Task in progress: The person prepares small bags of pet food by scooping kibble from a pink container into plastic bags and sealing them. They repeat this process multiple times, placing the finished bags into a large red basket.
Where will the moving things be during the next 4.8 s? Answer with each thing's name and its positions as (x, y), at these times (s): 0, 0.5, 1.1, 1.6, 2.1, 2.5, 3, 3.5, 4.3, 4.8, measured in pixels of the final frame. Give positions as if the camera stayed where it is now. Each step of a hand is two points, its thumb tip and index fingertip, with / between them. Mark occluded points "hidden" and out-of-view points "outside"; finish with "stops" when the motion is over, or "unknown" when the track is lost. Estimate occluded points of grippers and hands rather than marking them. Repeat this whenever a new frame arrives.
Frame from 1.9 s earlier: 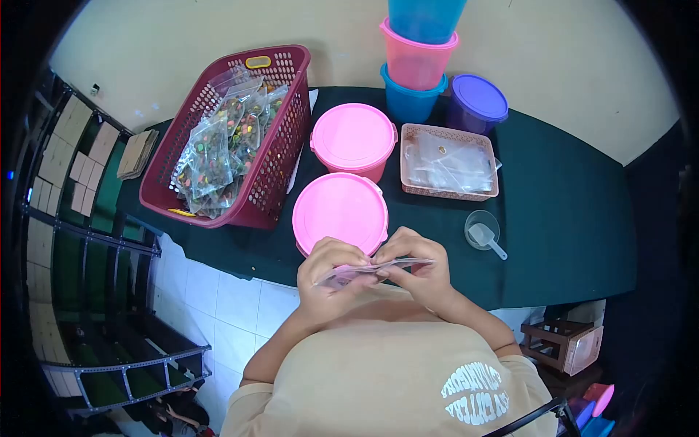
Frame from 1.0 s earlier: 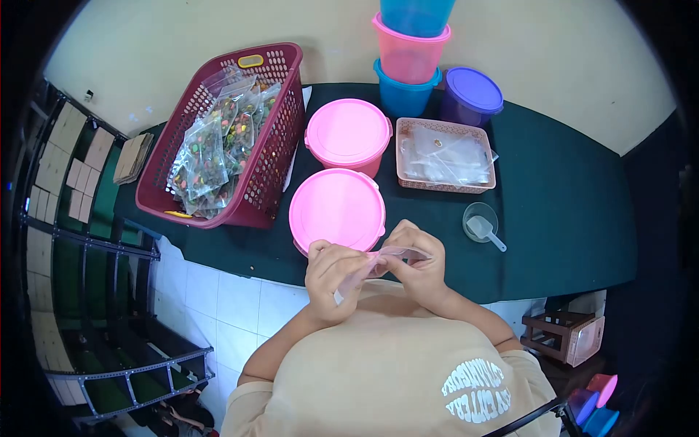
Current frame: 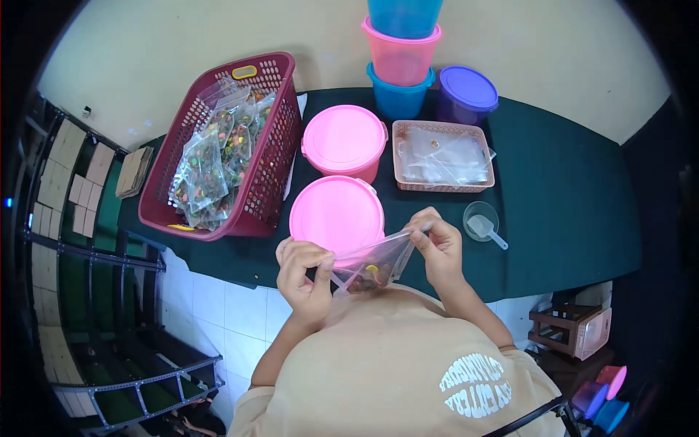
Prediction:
clear zip bag filled with kibble: (372, 263) (371, 254) (350, 210) (367, 267) (297, 238) (351, 121) (273, 128) (233, 145) (138, 162) (173, 150)
large red plastic basket: (224, 147) (224, 147) (224, 147) (224, 147) (224, 147) (215, 155) (218, 160) (214, 161) (208, 159) (226, 151)
left hand: (332, 256)/(326, 260) (367, 257)/(312, 227) (369, 266)/(352, 239) (349, 268)/(349, 261) (248, 220)/(262, 207) (198, 233)/(197, 219) (186, 222)/(183, 215) (188, 227)/(185, 218) (189, 223)/(184, 214) (169, 167)/(161, 184)
right hand: (407, 235)/(407, 234) (399, 250)/(398, 245) (374, 276)/(358, 254) (401, 259)/(399, 250) (348, 276)/(343, 246) (405, 167)/(406, 154) (373, 154)/(377, 143) (340, 151)/(338, 142) (295, 188)/(303, 179) (489, 228)/(488, 228)

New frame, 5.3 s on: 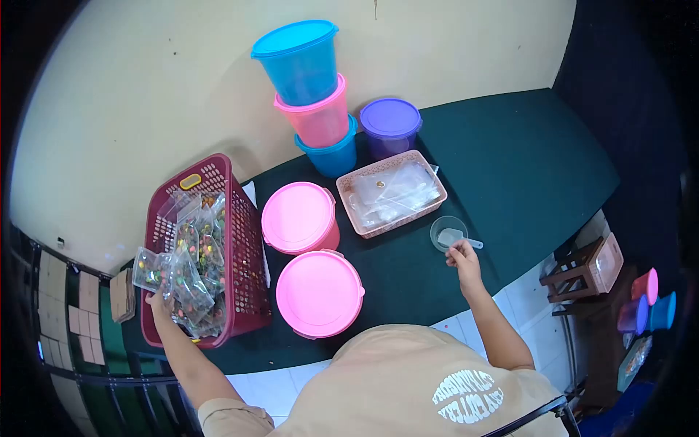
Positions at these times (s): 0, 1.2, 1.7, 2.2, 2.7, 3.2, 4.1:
clear zip bag filled with kibble: (156, 272) (179, 263) stops
clear zip bag: hidden hidden (348, 265) (298, 295) (267, 303) (334, 281) (316, 292)
left hand: (160, 284)/(148, 293) (337, 318)/(339, 312) (362, 304)/(353, 283) (299, 335)/(304, 322) (276, 342)/(282, 330) (347, 319)/(342, 307) (314, 333)/(320, 326)
right hand: (452, 247)/(451, 249) (419, 205)/(421, 202) (379, 312)/(378, 306) (310, 344)/(314, 329) (287, 351)/(287, 338) (353, 326)/(352, 317) (323, 344)/(333, 333)

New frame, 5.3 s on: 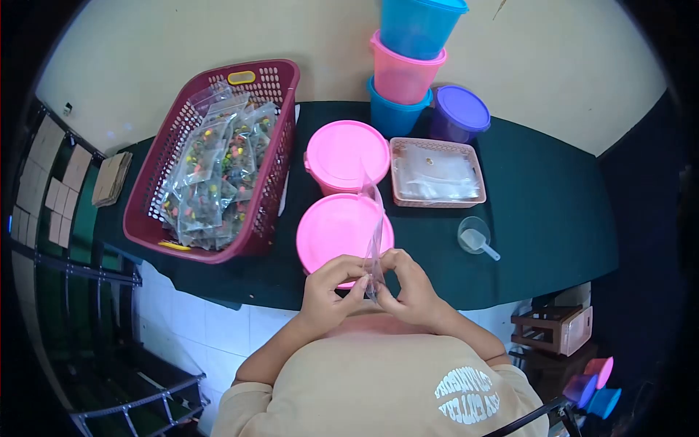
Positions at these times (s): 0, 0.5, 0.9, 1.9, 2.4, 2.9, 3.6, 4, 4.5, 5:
clear zip bag: (376, 238) (468, 230) (448, 235) (434, 261) (362, 313) (260, 294) (247, 286) (252, 287) (282, 267) (331, 280)
round pink lid: (344, 238) (344, 238) (344, 238) (344, 238) (344, 238) (342, 241) (343, 235) (347, 163) (345, 153) (345, 153)
left hand: (364, 281)/(366, 276) (454, 279)/(457, 272) (444, 283)/(437, 281) (423, 305)/(417, 287) (393, 327)/(394, 291) (295, 318)/(247, 282) (276, 316)/(232, 271) (281, 316)/(232, 266) (316, 293)/(262, 244) (363, 279)/(304, 260)
right hand: (378, 289)/(381, 273) (460, 286)/(462, 271) (448, 284)/(449, 277) (456, 269)/(449, 262) (372, 297)/(361, 283) (351, 295)/(350, 278) (346, 283)/(349, 277) (347, 207)/(350, 199) (433, 223)/(443, 207) (489, 254)/(491, 262)

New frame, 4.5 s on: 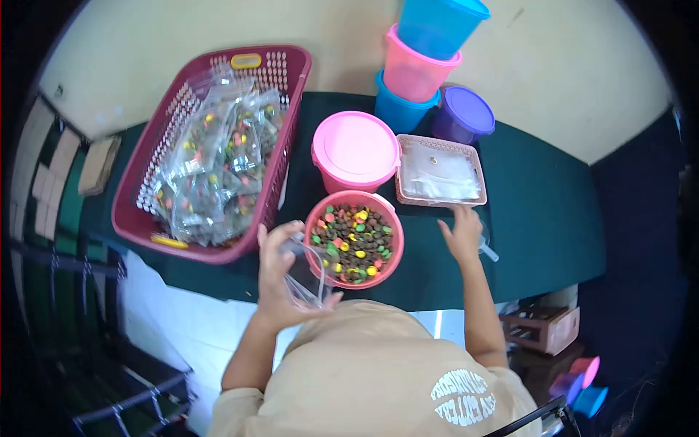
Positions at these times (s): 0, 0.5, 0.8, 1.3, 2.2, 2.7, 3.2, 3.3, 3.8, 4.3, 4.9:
clear zip bag: (307, 273) (363, 287) (366, 316) (353, 321) (294, 269) (298, 272) (298, 271) (301, 271) (309, 273) (285, 265) (290, 267)
translucent plastic scoop: (485, 248) (477, 243) (481, 237) (426, 239) (360, 241) (349, 253) (358, 247) (355, 247) (316, 257) (285, 266) (370, 224)
left hand: (338, 298)/(291, 250) (387, 283)/(345, 269) (386, 304)/(351, 311) (371, 320)/(333, 304) (308, 293)/(294, 231) (308, 292)/(303, 235) (310, 292)/(302, 236) (312, 292)/(306, 236) (321, 301)/(320, 229) (287, 301)/(315, 215) (305, 288)/(283, 232)
right hand: (442, 224)/(452, 209) (488, 255)/(489, 262) (498, 243)/(496, 249) (457, 237)/(453, 232) (367, 249)/(373, 248) (354, 255)/(364, 260) (369, 248)/(379, 257) (368, 249)/(380, 257) (330, 261)/(333, 247) (305, 279)/(293, 275) (383, 246)/(378, 238)

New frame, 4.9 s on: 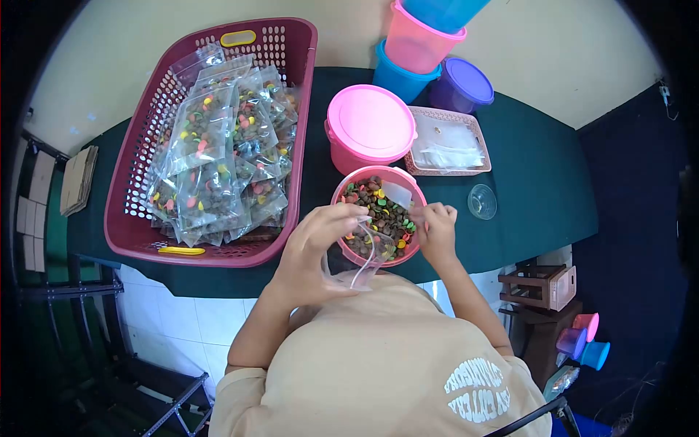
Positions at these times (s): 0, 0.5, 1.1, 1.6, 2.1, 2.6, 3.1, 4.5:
clear zip bag: (358, 257) (359, 238) hidden hidden (346, 238) (360, 249) (335, 236) (310, 265)
translucent plastic scoop: (401, 199) (396, 200) (381, 232) (377, 237) (395, 219) (380, 228) (413, 208) (409, 214)
left hand: (367, 276)/(359, 220) (368, 256)/(365, 211) unknown
right hand: (416, 220)/(412, 213) (411, 234)/(407, 224) (403, 255)/(406, 248) (411, 242)/(409, 241) (436, 227)/(435, 224) (412, 243)/(411, 230) (444, 201)/(446, 200) (374, 293)/(372, 287)

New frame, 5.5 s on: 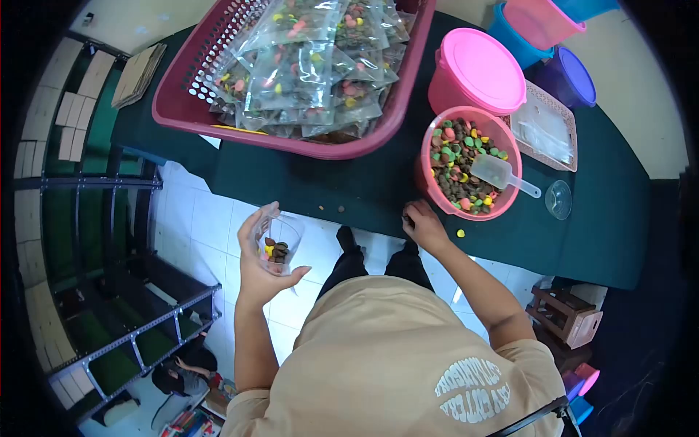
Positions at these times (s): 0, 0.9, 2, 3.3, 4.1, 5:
clear zip bag: (278, 243) (302, 206) (310, 210) (346, 219) (420, 221) (427, 231)
small reddish-brown kibble piece: (321, 208) hidden (358, 198) hidden hidden hidden
left hand: (310, 271)/(260, 210) (311, 231)/(304, 175) (314, 239)/(318, 181) (348, 253)/(360, 190) (432, 251)/(418, 188) (439, 259)/(424, 196)
right hand: (406, 221)/(406, 213) (349, 213)/(347, 205) (372, 227)/(367, 218) (498, 194)/(506, 181) (461, 241)/(463, 235) (462, 222)/(455, 212)

